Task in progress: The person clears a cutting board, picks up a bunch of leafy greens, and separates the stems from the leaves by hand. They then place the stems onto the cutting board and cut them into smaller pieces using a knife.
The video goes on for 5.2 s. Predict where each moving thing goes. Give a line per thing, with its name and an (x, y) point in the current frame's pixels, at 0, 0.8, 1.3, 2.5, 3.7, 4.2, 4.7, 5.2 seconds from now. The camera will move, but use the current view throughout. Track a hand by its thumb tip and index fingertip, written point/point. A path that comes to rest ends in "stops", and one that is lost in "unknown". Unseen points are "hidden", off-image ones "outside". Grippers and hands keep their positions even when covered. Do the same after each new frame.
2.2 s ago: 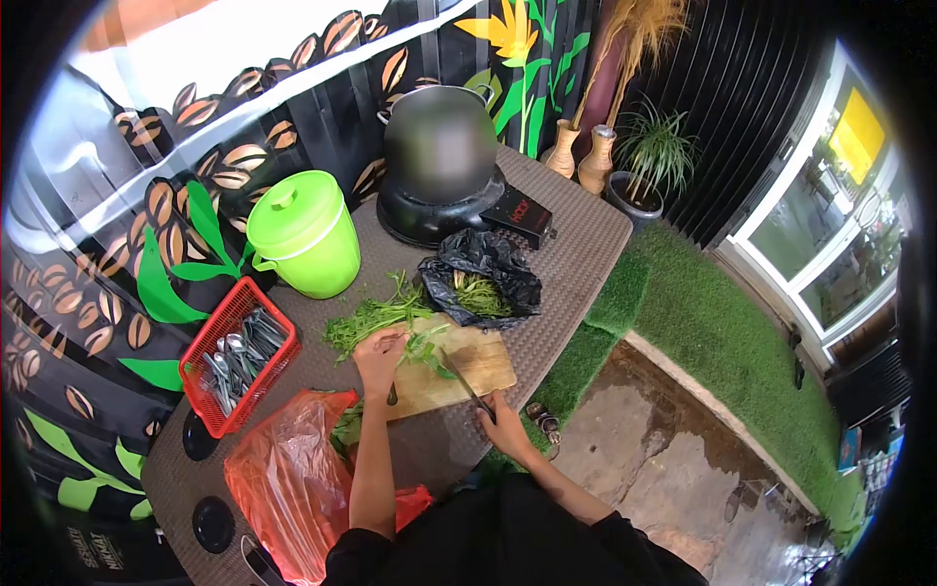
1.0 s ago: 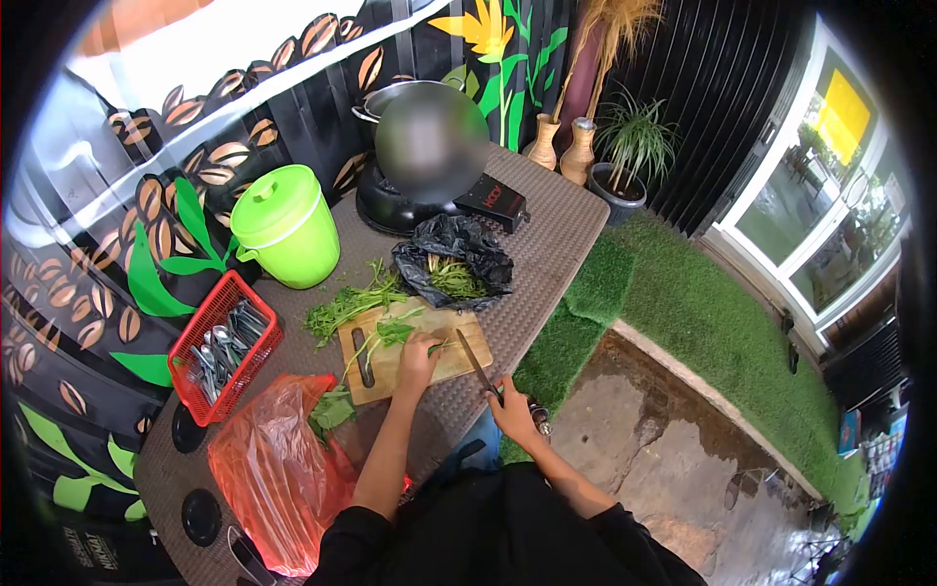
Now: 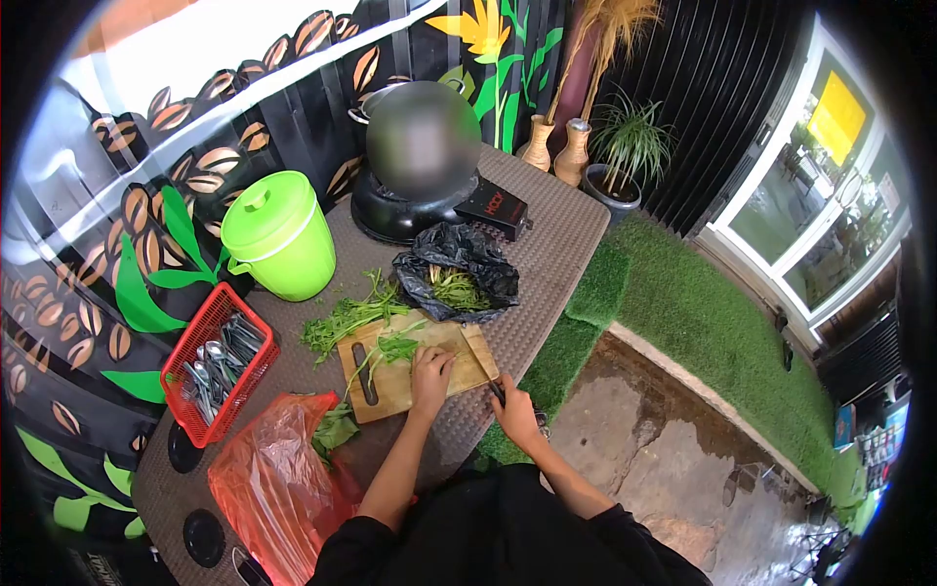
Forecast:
kitchen knife: (485, 369) (481, 363) (472, 363) (467, 358) (464, 356) (470, 356) (460, 357) (458, 354)
right hand: (494, 393)/(501, 381) (486, 381)/(498, 370) (476, 384)/(487, 377) (469, 375)/(481, 365) (469, 373)/(476, 364) (475, 373)/(484, 360) (470, 377)/(477, 366) (464, 370)/(471, 358)

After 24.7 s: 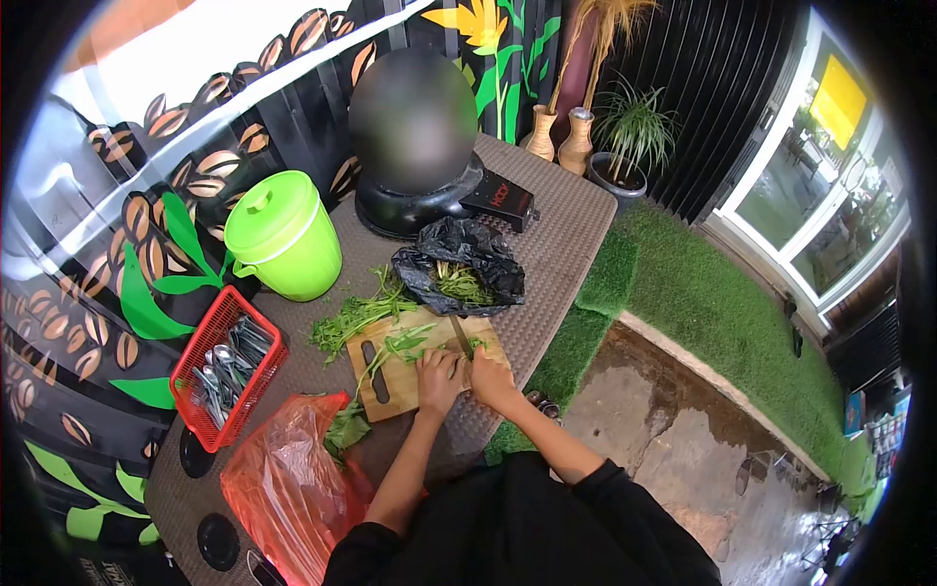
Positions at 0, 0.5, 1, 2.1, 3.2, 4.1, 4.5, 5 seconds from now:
left hand: (460, 359)/(457, 352) (458, 357)/(455, 352) (458, 356)/(453, 345) (448, 349)/(448, 342) (441, 352)/(433, 346) (445, 355)/(447, 351) (449, 367)/(450, 362) (450, 362)/(454, 357)

